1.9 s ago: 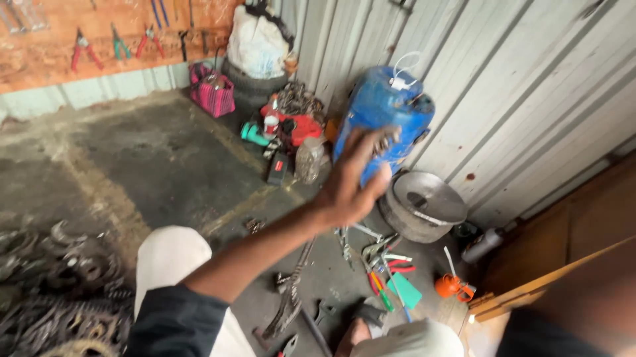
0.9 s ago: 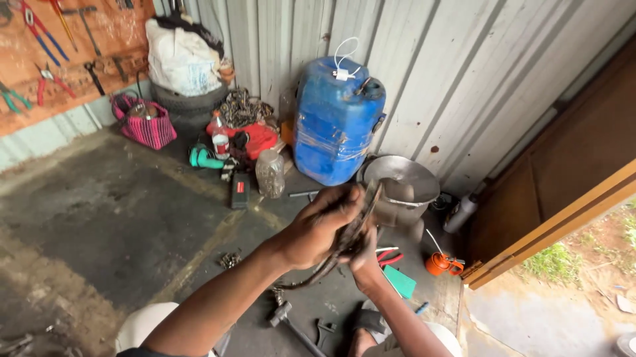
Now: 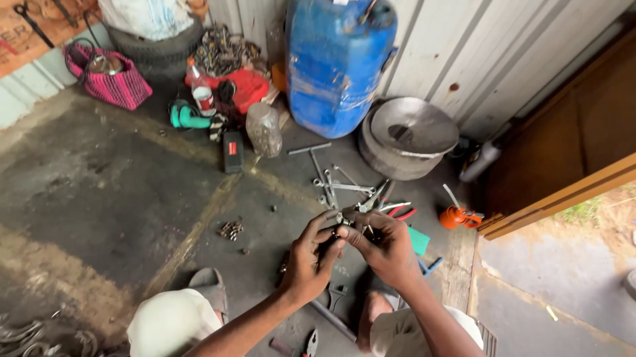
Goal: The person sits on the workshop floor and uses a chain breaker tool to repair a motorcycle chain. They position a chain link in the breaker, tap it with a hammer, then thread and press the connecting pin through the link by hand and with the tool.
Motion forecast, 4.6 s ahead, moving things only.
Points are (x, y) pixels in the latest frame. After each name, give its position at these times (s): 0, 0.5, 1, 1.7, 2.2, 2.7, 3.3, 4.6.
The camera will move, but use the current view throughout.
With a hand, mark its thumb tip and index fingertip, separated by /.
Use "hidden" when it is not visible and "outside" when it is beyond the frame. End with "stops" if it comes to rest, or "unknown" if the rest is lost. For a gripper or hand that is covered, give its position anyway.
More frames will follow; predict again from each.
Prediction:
motorcycle roller chain: (320, 253) (297, 261) (299, 259) (299, 258) (295, 257) (296, 256) (298, 255) (285, 257)
left hand: (340, 242)/(334, 211) (350, 250)/(356, 249) (349, 256)/(355, 263) (342, 246)/(349, 253) (341, 249)/(346, 260) (345, 248)/(348, 260) (345, 252)/(345, 265) (325, 241)/(343, 243)
right hand: (342, 233)/(350, 230) (354, 228)/(355, 229) (356, 233)/(349, 238) (342, 236)/(350, 241) (345, 236)/(350, 238) (350, 232)/(351, 249) (352, 230)/(346, 239) (389, 236)/(384, 224)

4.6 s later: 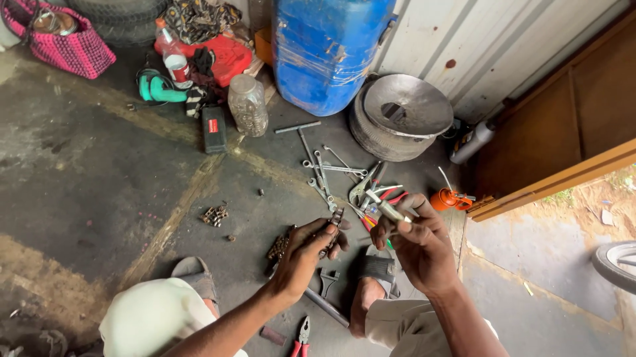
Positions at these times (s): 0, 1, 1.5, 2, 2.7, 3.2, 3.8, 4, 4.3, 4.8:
motorcycle roller chain: (288, 245) (312, 234) (319, 234) (302, 219) (268, 221) (280, 216) (312, 241) (314, 231) (323, 235) (317, 253)
silver chain breaker screw with sliding handle: (389, 209) (360, 231) (361, 232) (382, 229) hidden hidden outside outside (417, 187) (399, 240)
black chain breaker body: (327, 279) (327, 279) (327, 279) (327, 279) hidden hidden outside outside (396, 180) (357, 233)
left hand: (332, 228)/(349, 230) (329, 222)/(334, 246) (334, 231)/(335, 241) (320, 208)/(322, 230) (317, 207)/(323, 230) (326, 218)/(326, 239) (320, 214)/(326, 229) (310, 201)/(321, 217) (308, 207)/(330, 196) (304, 219)/(334, 211)
right hand: (405, 225)/(399, 212) (362, 248)/(359, 226) (367, 238)/(357, 228) (370, 232)/(364, 222) (325, 246)/(326, 241) (341, 259)/(342, 249) outside outside (413, 210)/(423, 205) (390, 257)/(387, 244)

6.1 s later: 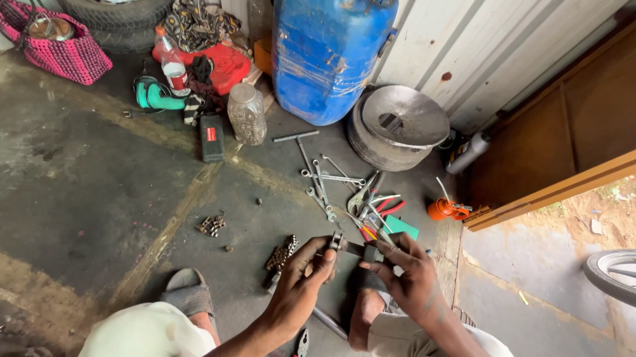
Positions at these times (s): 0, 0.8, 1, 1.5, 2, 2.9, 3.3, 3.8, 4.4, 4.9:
motorcycle roller chain: (290, 254) (283, 257) (282, 258) (282, 258) (284, 251) (311, 258) (319, 261) (320, 252) stops
silver chain breaker screw with sliding handle: (389, 244) (381, 248) (383, 247) (381, 252) (366, 247) (372, 252) (359, 256) (367, 246) stops
black chain breaker body: (360, 251) (357, 264) (359, 264) (355, 268) (344, 260) (325, 248) (332, 252) (335, 242) stops
left hand: (333, 254)/(342, 257) (345, 259)/(349, 243) (348, 261)/(352, 243) (344, 258)/(344, 246) (334, 245)/(340, 249) (311, 237)/(314, 242) (318, 239)/(320, 242) (322, 227)/(324, 231) stops
right hand: (371, 266)/(375, 241) (367, 276)/(369, 252) (369, 273)/(371, 249) (369, 277)/(368, 252) (349, 276)/(355, 252) (390, 264)/(382, 245) (379, 272)/(371, 253) (372, 258)/(376, 240) (374, 257)/(374, 244) (377, 263)/(375, 251)

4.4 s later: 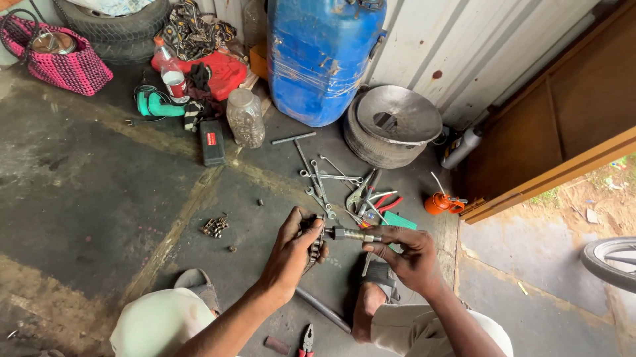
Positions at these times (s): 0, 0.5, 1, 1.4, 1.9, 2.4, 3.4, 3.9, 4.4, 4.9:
right hand: (368, 248)/(368, 236) (371, 254)/(369, 243) (371, 245)/(370, 231) (371, 250)/(371, 239) (369, 248)/(371, 236) (371, 249)/(368, 235) (378, 291)/(367, 217) (374, 247)/(363, 219) (374, 243)/(364, 221) (368, 248)/(363, 227)

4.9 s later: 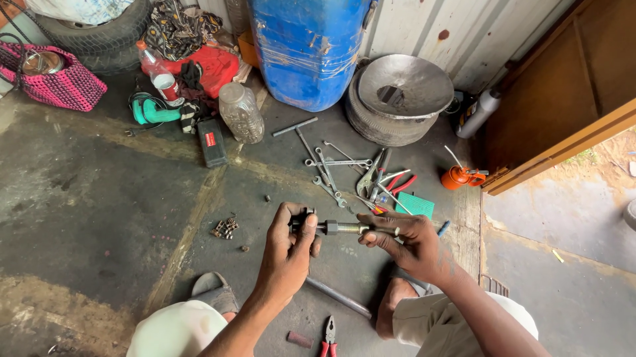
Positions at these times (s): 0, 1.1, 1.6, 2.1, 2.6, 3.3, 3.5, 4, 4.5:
right hand: (367, 243)/(360, 221) (365, 241)/(358, 223) (371, 241)/(352, 224) (369, 240)/(354, 227) (361, 240)/(353, 221) (360, 241)/(352, 223) (360, 243)/(352, 220) (366, 238)/(360, 230) (363, 248)/(357, 201)

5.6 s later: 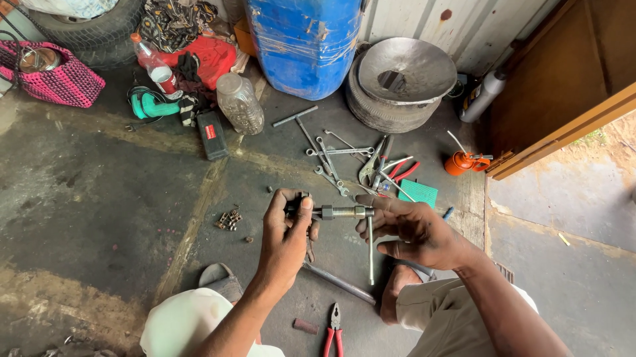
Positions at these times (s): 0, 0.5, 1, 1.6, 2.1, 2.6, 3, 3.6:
silver chain breaker screw with sliding handle: (353, 211) (355, 215) (355, 213) (356, 211) (352, 208) (363, 222) (357, 214) (353, 211)
black chain breaker body: (318, 212) (323, 214) (321, 213) (322, 212) (316, 211) (330, 219) (323, 214) (319, 213)
right hand: (379, 247)/(359, 201) (372, 224)/(361, 204) (378, 217)/(368, 197) (370, 224)/(367, 204) (378, 236)/(367, 210) (377, 212)/(373, 198) (373, 227)/(363, 210) (373, 201)/(355, 199)

